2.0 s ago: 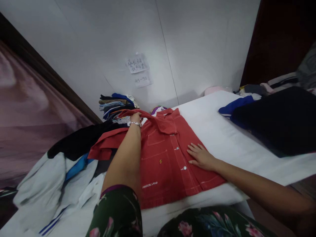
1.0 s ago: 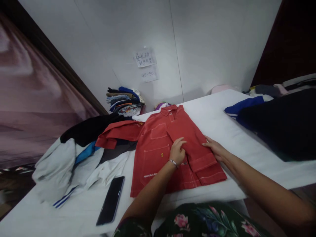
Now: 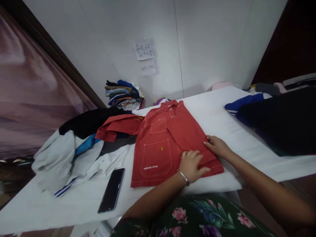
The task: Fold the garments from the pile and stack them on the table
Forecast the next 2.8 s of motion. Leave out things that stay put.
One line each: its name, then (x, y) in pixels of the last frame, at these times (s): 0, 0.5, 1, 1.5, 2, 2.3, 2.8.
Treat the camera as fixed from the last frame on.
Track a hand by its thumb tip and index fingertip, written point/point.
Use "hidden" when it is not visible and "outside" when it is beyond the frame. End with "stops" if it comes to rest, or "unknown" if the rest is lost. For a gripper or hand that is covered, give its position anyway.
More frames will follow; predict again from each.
left hand: (208, 168)/(203, 155) (176, 136)/(173, 134) (167, 129)/(164, 125) (176, 134)/(173, 130) (194, 154)/(190, 145) (216, 181)/(207, 161) (219, 179)/(208, 158)
right hand: (204, 142)/(204, 137) (201, 139)/(202, 132) (200, 145)/(198, 136) (195, 146)/(192, 137) (204, 143)/(202, 138) (197, 133)/(199, 128) (190, 127)/(190, 124)

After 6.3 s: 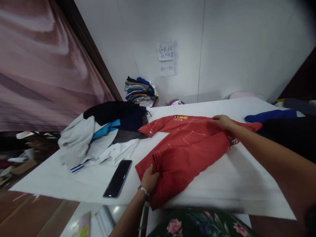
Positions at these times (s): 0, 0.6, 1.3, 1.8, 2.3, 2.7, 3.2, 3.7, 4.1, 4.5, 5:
red button-up shirt: (190, 148) (193, 148) (193, 143) (193, 137) (192, 130) (192, 143) (194, 141) (188, 142) (182, 140) stops
left hand: (157, 174)/(160, 170) (154, 164)/(159, 155) (155, 156)/(156, 154) unknown
right hand: (213, 121)/(211, 120) (206, 122)/(205, 117) (209, 115)/(210, 117) (222, 108)/(225, 104) (234, 150)/(228, 145) (240, 157)/(231, 149) (235, 144)/(232, 139) (233, 144)/(231, 140) (266, 142)/(266, 141) (254, 145)/(255, 138) (254, 138)/(250, 136)

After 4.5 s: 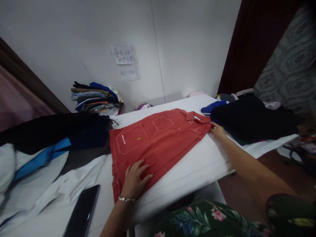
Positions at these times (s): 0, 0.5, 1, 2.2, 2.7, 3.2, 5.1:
red button-up shirt: (157, 141) (157, 140) (157, 140) (161, 143) (165, 144) (170, 141) (168, 146)
left hand: (149, 173)/(148, 165) (145, 171)/(146, 171) (146, 173)/(147, 174) (157, 152)/(150, 145) (158, 153)/(150, 146) (137, 145)/(130, 143) (155, 125)/(152, 124)
right hand: (211, 130)/(210, 125) (210, 125)/(207, 123) (210, 125)/(207, 124) (196, 132)/(198, 127) (193, 124)/(196, 119) (194, 128)/(196, 123) (193, 128)/(195, 124)

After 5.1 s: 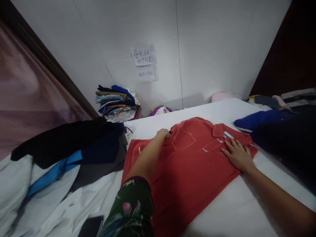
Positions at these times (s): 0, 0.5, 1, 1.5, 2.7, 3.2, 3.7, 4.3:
red button-up shirt: (185, 165) (183, 161) (184, 168) (179, 172) (178, 173) (178, 174) (183, 177) (183, 179)
left hand: (171, 135)/(168, 134) (160, 115)/(158, 113) (186, 156)/(187, 152) (152, 147)/(154, 141) (140, 147)/(142, 144) (139, 155)/(141, 151) (140, 172)/(144, 167) (141, 181)/(147, 174)
right hand: (222, 148)/(225, 141) (222, 148)/(225, 141) (222, 148)/(224, 141) (228, 147)/(225, 143) (205, 134)/(203, 135) (212, 134)/(209, 134) (239, 162)/(236, 154) (238, 159)/(233, 146)

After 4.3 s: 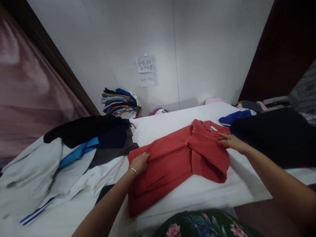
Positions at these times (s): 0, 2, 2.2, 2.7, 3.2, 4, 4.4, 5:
red button-up shirt: (178, 159) (191, 151) (189, 152) (191, 151) (190, 152) (184, 156) (181, 157) (179, 159)
left hand: (145, 162)/(149, 158) (150, 166)/(152, 160) (150, 165)/(152, 160) (151, 167)/(152, 166) (139, 160)/(139, 163) (136, 157)/(127, 151) (151, 161)/(146, 155) (149, 162)/(145, 156)

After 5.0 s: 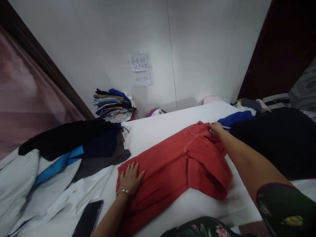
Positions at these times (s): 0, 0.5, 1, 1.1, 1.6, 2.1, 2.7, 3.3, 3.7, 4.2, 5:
red button-up shirt: (175, 166) (177, 167) (176, 166) (177, 165) (178, 165) (180, 162) (182, 163) (180, 163) (179, 165) (176, 165) (176, 167)
right hand: (206, 124)/(207, 123) (207, 124)/(206, 123) (203, 124)/(204, 124) (203, 124)/(203, 124) (207, 131)/(206, 127) (220, 156)/(220, 148) (229, 164)/(223, 157) (226, 169)/(221, 160) (226, 163)/(218, 161) (221, 169)/(215, 157) (206, 168)/(203, 168)

